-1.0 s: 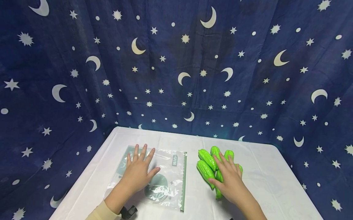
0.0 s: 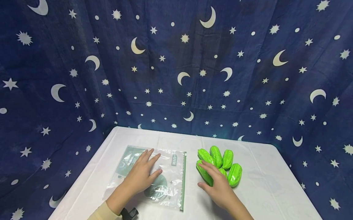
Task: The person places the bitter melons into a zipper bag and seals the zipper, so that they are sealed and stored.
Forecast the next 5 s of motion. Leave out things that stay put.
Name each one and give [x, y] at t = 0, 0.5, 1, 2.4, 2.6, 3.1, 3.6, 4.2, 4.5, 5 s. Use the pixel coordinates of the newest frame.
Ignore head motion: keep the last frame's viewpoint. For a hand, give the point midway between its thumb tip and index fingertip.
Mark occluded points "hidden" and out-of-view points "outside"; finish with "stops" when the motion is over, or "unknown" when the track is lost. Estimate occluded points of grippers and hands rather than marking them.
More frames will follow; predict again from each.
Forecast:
left hand: [161, 163] [164, 166] [168, 172] [176, 189] [176, 188] [175, 185] stops
right hand: [200, 175] [190, 182] [186, 186] [187, 189] [187, 189] [187, 189] [185, 189] [186, 187] [185, 186] [182, 186]

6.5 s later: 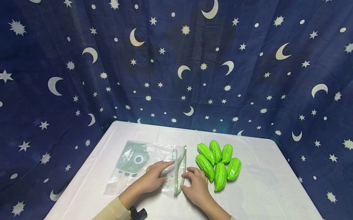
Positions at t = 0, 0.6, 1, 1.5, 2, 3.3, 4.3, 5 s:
right hand: [182, 183] [182, 184] [182, 183] [182, 180] [181, 171] [182, 164] stops

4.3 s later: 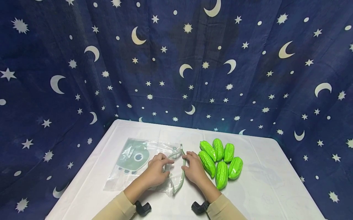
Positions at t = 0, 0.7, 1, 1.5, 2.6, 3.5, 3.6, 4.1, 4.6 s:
left hand: [173, 169] [177, 174] [175, 172] [173, 169] [170, 164] stops

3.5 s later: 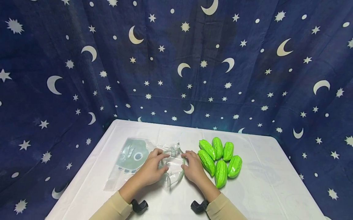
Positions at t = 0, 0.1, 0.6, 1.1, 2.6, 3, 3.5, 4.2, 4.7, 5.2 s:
right hand: [183, 161] [183, 161] [183, 161] [182, 161] [183, 159] [183, 159] [183, 159] [183, 159] [182, 157] [187, 155]

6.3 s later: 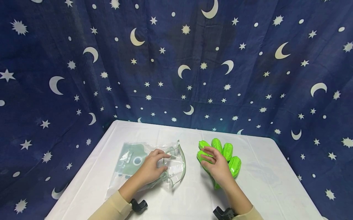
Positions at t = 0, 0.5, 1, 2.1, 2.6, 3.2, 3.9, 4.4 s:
right hand: [204, 154] [215, 153] [225, 154] [243, 157] [246, 160] [243, 161] stops

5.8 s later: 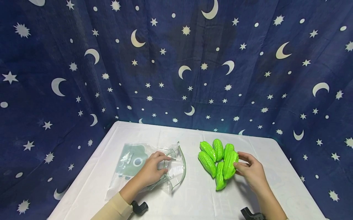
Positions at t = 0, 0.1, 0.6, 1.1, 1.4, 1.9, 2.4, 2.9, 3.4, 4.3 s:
green bitter melon: [231, 165] [229, 164] [222, 162] [211, 159] [204, 159] [192, 162] [183, 166] [180, 166] [178, 167] [174, 168]
right hand: [237, 158] [236, 158] [229, 156] [217, 152] [210, 152] [196, 155] [187, 159] [184, 160] [182, 161] [182, 164]

